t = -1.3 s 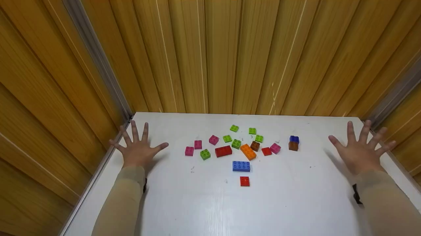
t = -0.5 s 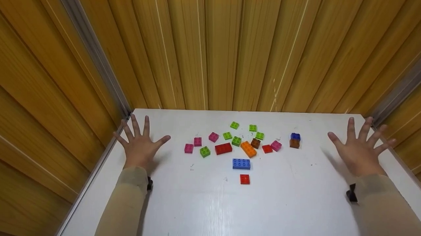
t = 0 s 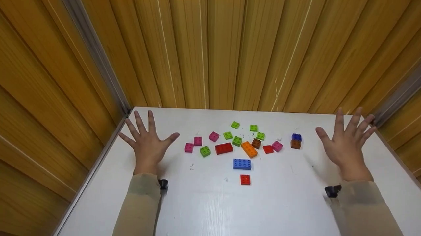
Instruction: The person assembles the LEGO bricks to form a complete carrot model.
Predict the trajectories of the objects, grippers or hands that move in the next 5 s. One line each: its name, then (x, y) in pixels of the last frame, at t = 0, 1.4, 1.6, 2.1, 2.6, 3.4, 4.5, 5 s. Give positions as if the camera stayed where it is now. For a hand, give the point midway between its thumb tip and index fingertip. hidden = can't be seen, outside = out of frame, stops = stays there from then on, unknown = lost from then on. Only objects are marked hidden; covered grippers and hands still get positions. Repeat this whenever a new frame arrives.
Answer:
left hand: (168, 124) (204, 133) (211, 136) (230, 149) (244, 166) (248, 178) (247, 183) (248, 182)
right hand: (332, 120) (281, 136) (274, 140) (264, 147) (257, 153) (253, 160) (252, 165) (257, 162)

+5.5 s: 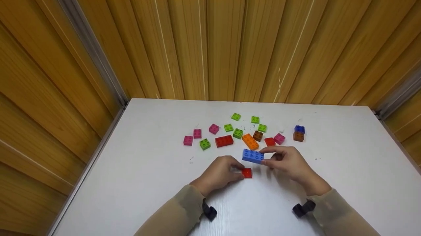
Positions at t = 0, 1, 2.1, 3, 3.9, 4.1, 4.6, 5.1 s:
long light blue brick: (253, 156) (251, 165) (247, 170) stops
right hand: (265, 160) (261, 167) (257, 172) stops

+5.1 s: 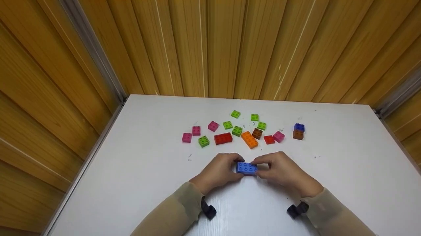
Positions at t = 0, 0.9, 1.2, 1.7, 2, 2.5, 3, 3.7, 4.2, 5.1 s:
long light blue brick: (247, 168) (245, 168) (246, 168) (248, 166) (247, 166) (249, 164) (249, 161) stops
long red brick: (223, 138) (223, 138) (223, 138) (223, 138) (223, 138) (223, 138) (225, 138) (225, 139) (230, 138) (241, 148)
left hand: (248, 173) (248, 173) (247, 171) (239, 152) (230, 143) (225, 137) (226, 140) (227, 142) (233, 143) (243, 151)
right hand: (256, 172) (254, 171) (255, 171) (256, 168) (256, 169) (257, 167) (257, 163) (258, 162) stops

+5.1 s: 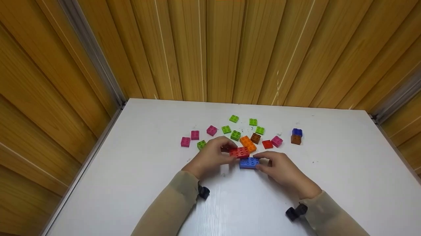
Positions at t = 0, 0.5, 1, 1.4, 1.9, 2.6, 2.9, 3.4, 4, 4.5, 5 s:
long orange brick: (248, 144) (248, 144) (248, 144) (248, 144) (248, 144) (248, 144) (248, 144) (248, 144) (248, 143) (257, 142) (265, 144)
left hand: (241, 155) (244, 160) (247, 162) stops
right hand: (258, 164) (256, 164) (257, 165) (257, 164) (257, 164) (255, 166) (255, 165) (255, 149) (253, 151) (262, 148) (270, 151)

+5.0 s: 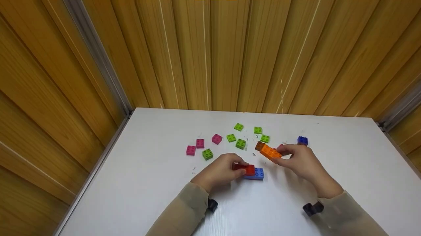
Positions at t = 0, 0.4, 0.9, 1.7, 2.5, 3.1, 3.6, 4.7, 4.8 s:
long orange brick: (270, 153) (269, 160) (265, 169) stops
left hand: (252, 172) (252, 172) (251, 172) (252, 172) (251, 172) (251, 171) (251, 171) (218, 152) (216, 153)
right hand: (276, 159) (275, 165) (272, 173) (265, 171) stops

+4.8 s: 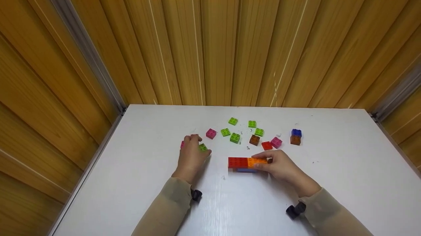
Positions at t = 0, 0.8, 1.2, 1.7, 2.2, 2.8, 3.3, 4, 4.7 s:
green square brick: (203, 147) (205, 149) (215, 149) (223, 151) (231, 155) (232, 158) stops
left hand: (210, 148) (211, 151) (221, 153) (229, 155) (236, 159) stops

